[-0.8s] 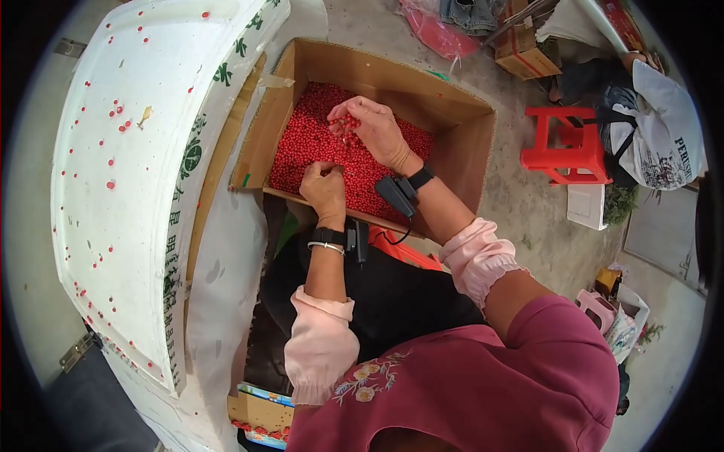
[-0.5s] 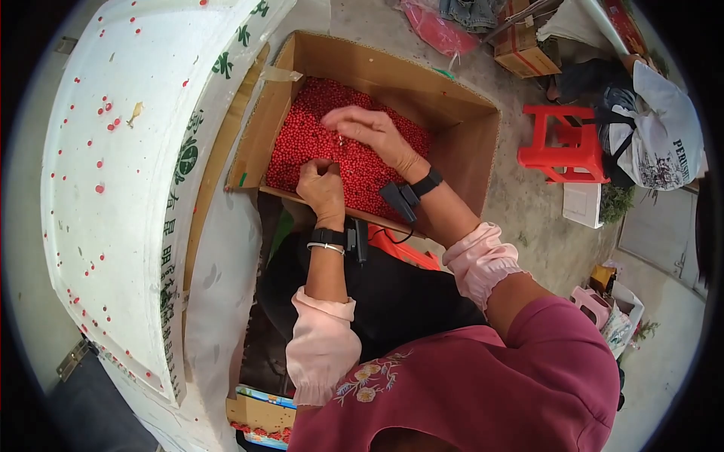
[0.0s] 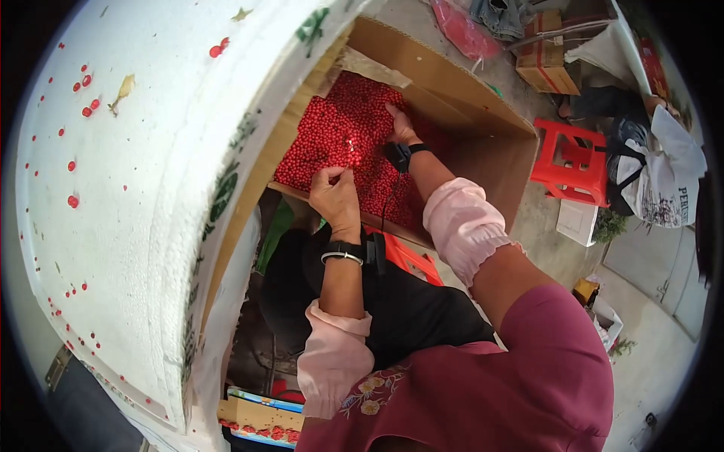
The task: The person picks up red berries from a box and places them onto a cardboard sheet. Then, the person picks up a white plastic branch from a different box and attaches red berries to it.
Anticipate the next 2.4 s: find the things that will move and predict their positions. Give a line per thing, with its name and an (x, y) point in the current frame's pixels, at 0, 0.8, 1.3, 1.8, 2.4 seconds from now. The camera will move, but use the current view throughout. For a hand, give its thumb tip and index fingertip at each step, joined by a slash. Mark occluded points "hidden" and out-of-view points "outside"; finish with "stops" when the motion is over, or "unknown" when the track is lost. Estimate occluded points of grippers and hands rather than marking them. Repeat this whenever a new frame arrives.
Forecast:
left hand: (346, 170)/(340, 170) (348, 171)/(342, 168) (351, 169)/(343, 166) (367, 183)/(364, 181) (397, 207)/(392, 206)
right hand: (389, 102)/(383, 104) (386, 91)/(368, 101) (416, 143)/(410, 134) (463, 185)/(460, 174) (489, 211)/(487, 199)

